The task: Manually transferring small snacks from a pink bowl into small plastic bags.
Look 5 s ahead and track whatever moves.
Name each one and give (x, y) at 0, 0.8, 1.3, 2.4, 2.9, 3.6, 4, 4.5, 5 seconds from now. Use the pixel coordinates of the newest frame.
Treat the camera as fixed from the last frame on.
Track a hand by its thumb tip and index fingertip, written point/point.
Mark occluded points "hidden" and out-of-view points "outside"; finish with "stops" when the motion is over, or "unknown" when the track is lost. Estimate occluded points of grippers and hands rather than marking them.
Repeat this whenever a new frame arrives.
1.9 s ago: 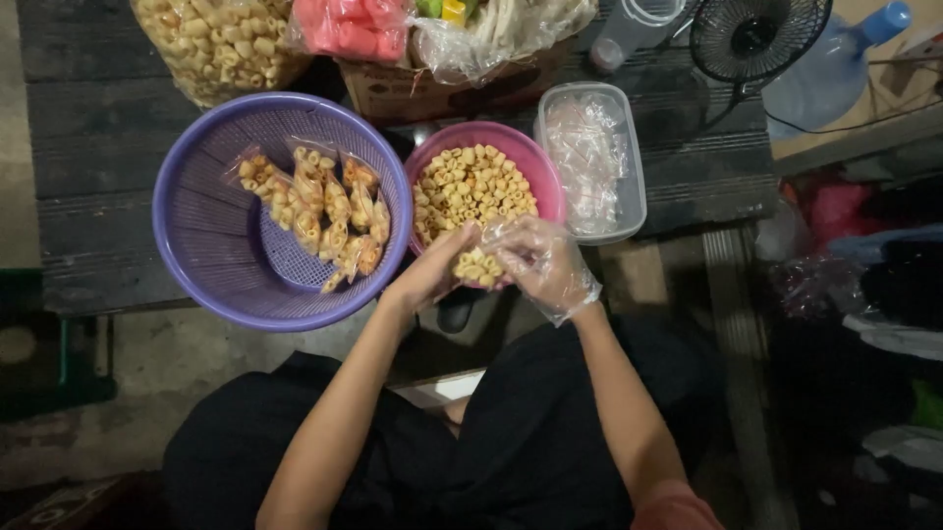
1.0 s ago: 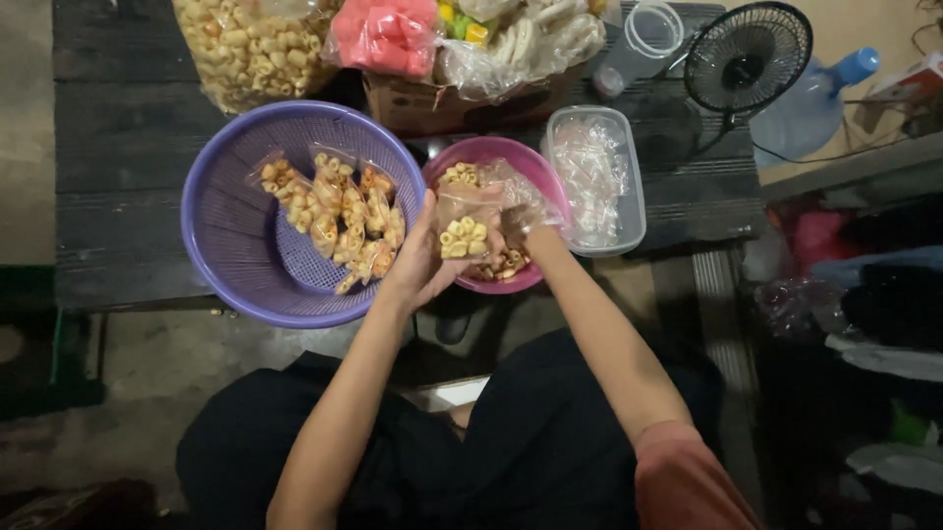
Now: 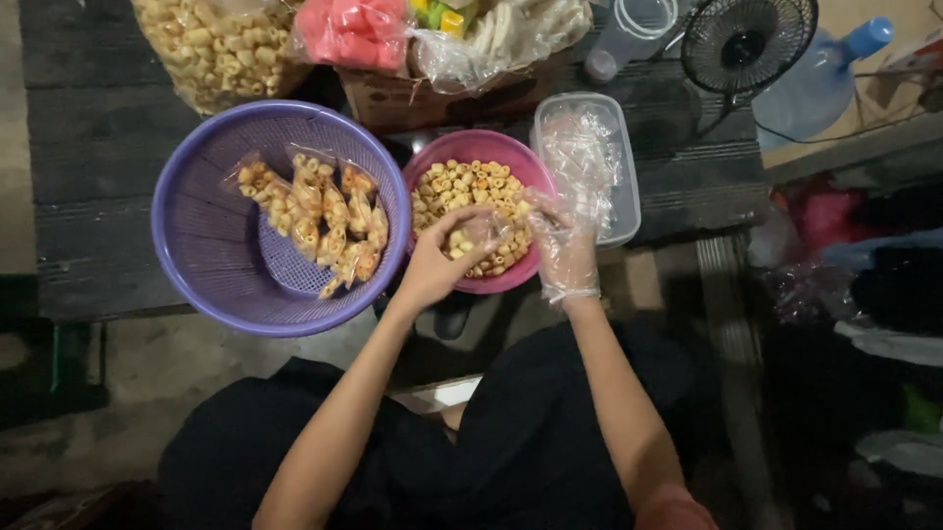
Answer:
left hand: (497, 248)/(488, 203) (500, 249)/(485, 205) (487, 232)/(478, 202) (494, 238)/(492, 216) (440, 197)/(473, 211) (425, 196)/(471, 186) (442, 204)/(472, 194) (489, 232)/(486, 200) (484, 229)/(492, 210)
right hand: (527, 216)/(526, 197) (500, 230)/(507, 227) (519, 221)/(520, 218) (502, 243)/(508, 223) (504, 255)/(503, 225) (485, 241)/(481, 227) (478, 262)/(475, 238) (507, 222)/(516, 200) (507, 227)/(495, 212)

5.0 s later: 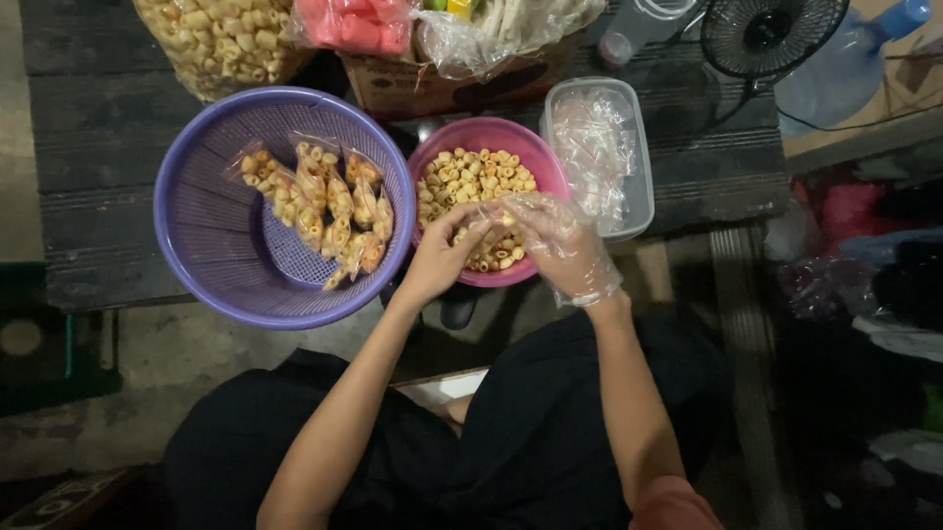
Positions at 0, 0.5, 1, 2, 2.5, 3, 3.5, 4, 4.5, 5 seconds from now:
small clear plastic snack bag: (480, 228) (486, 232) (485, 232) (496, 228) (491, 249) (469, 235) (428, 208) (444, 215) (478, 232) (477, 237)
left hand: (489, 224)/(498, 204) (479, 214)/(496, 201) (484, 215)/(501, 201) (485, 222)/(492, 200) (466, 217)/(497, 214) (446, 198)/(487, 182) (380, 179)/(435, 157) (413, 188)/(452, 165) (505, 248)/(501, 200) (506, 261)/(499, 207)
right hand: (513, 223)/(500, 207) (499, 236)/(502, 214) (508, 224)/(493, 215) (512, 225)/(524, 226) (513, 234)/(517, 226) (504, 254)/(505, 242) (459, 270)/(461, 246) (485, 244)/(484, 230) (529, 221)/(525, 200) (501, 226)/(499, 209)

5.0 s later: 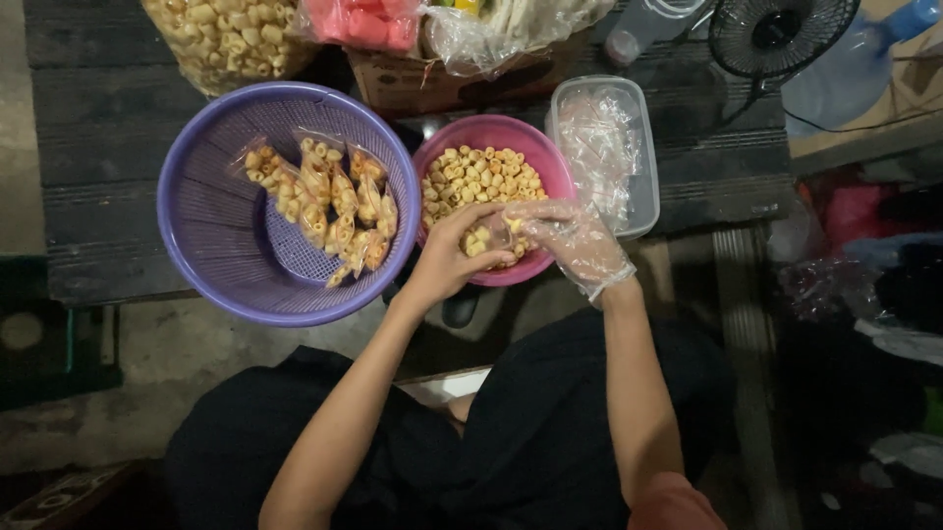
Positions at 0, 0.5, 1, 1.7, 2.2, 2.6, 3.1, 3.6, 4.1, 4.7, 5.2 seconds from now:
small clear plastic snack bag: (483, 237) (485, 238) (479, 237) (494, 226) (498, 235) (494, 243) (449, 210) (437, 201) (442, 201) (465, 213) (473, 215)
left hand: (513, 262)/(506, 207) (514, 263)/(507, 208) (510, 258)/(503, 201) (509, 243)/(498, 201) (503, 234)/(496, 203) (489, 221)/(503, 205) (392, 175)/(454, 151) (377, 170)/(440, 157) (392, 166)/(450, 158) (440, 186)/(472, 170) (477, 207)/(479, 168)
right hand: (509, 226)/(506, 210) (509, 235)/(510, 212) (489, 246)/(493, 225) (520, 224)/(526, 221) (523, 231)/(525, 229) (530, 209)/(530, 189) (496, 220)/(498, 196) (499, 227)/(493, 198) (462, 252)/(468, 236) (475, 239)/(482, 233) (488, 232)/(488, 231)

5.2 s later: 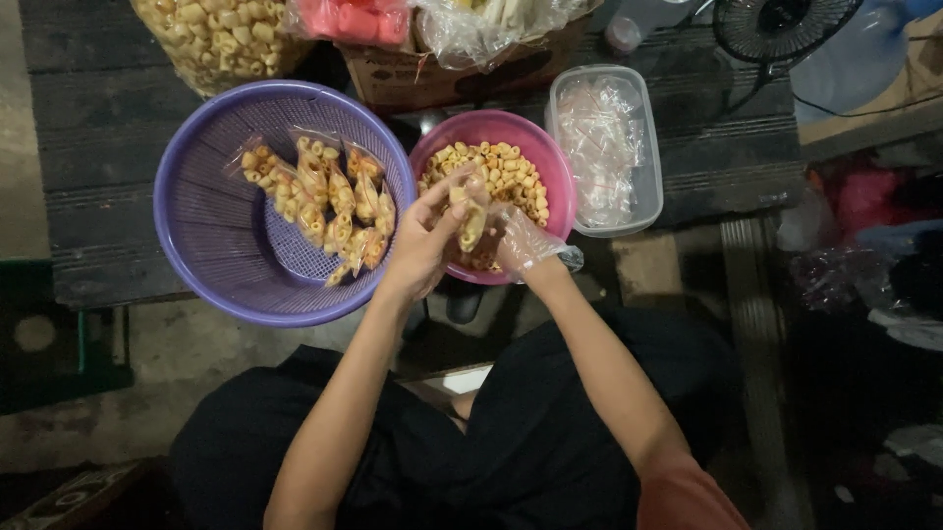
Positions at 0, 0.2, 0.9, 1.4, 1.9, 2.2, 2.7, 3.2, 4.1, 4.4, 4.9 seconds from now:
small clear plastic snack bag: (469, 211) (472, 213) (473, 211) (475, 223) (476, 219) (479, 218) (475, 216) (487, 216) (417, 225) (257, 263) (286, 267)
left hand: (471, 202)/(473, 162) (480, 208)/(477, 169) (488, 213)/(481, 175) (498, 231)/(481, 189) (505, 233)/(484, 189) (507, 236)/(483, 186) (503, 233)/(481, 176) (499, 230)/(488, 191) (416, 227)/(410, 202) (268, 243)/(256, 230) (304, 271)/(294, 273)
right hand: (486, 227)/(486, 226) (492, 226)/(491, 223) (503, 217)/(500, 208) (517, 195)/(511, 180) (506, 206)/(497, 179) (496, 214)/(497, 189) (484, 224)/(494, 208) (506, 212)/(510, 203) (535, 215)/(531, 186) (552, 214)/(554, 200) (578, 210)/(575, 194)

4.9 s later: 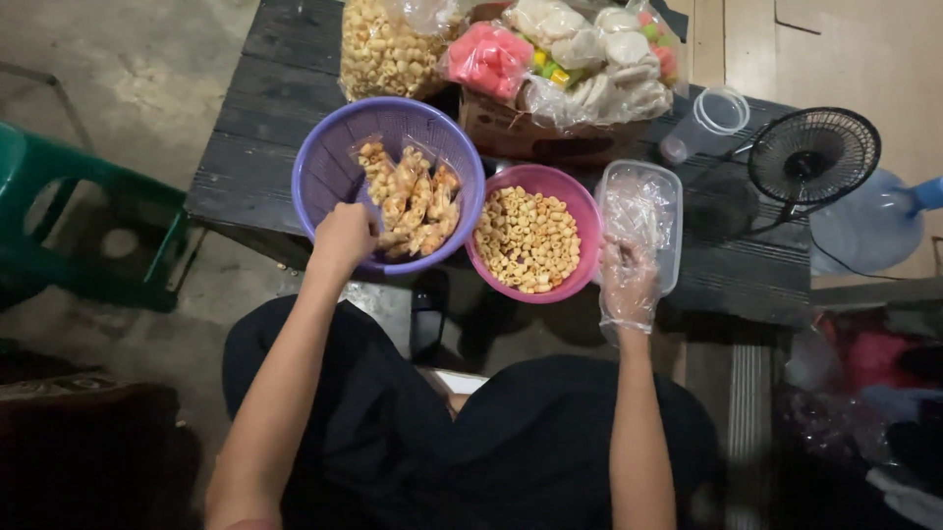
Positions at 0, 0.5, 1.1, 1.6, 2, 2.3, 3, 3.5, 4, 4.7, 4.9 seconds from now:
small clear plastic snack bag: (370, 231) (375, 239) (382, 248) stops
small clear plastic snack bag: hidden hidden hidden (652, 234) (539, 256) (531, 263) (523, 275) (523, 272) (510, 256) (527, 251) (530, 253)
left hand: (381, 240)/(373, 239) (415, 236)/(396, 224) (531, 252)/(541, 240) (535, 263)/(545, 255) (542, 275)/(553, 220) (534, 284)/(545, 239) (518, 295)/(543, 255) (538, 298)/(548, 264) (511, 230)/(529, 227) (534, 277)/(539, 233) (531, 277)/(540, 236)
right hand: (613, 247)/(614, 236) (634, 243)/(636, 242) (599, 256)/(607, 247) (648, 229)/(652, 226) (537, 262)/(542, 256) (535, 261)/(534, 257) (517, 270)/(516, 268) (534, 279)/(527, 272) (537, 260)/(546, 242) (551, 253)/(559, 234) (541, 252)/(547, 232)

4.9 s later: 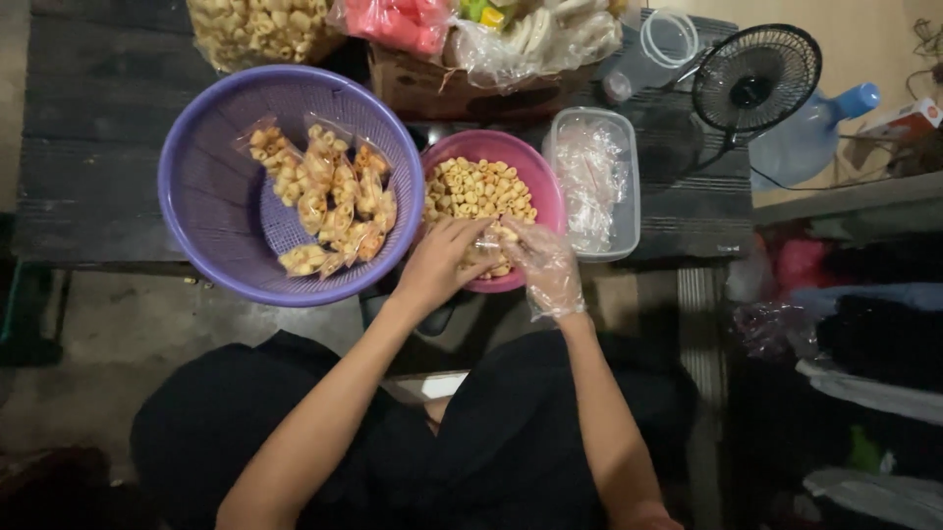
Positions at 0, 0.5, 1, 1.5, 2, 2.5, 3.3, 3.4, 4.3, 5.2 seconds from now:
small clear plastic snack bag: (486, 246) (483, 250) (486, 237) (487, 240) (491, 242) (499, 244) (500, 259) (499, 264) (468, 244) (485, 249)
left hand: (491, 271)/(494, 224) (490, 270)/(495, 221) (497, 253)/(485, 202) (494, 245)/(490, 212) (489, 245)/(487, 224) (486, 235)/(484, 229) (507, 265)/(502, 240) (504, 272)/(504, 241) (455, 205)/(491, 209) (497, 271)/(497, 222)
right hand: (499, 243)/(502, 219) (496, 244)/(493, 231) (522, 236)/(525, 232) (508, 248)/(506, 242) (493, 249)/(494, 236) (503, 243)/(508, 232) (516, 251)/(520, 251) (512, 258)/(519, 253) (474, 201)/(477, 164) (511, 251)/(506, 229)

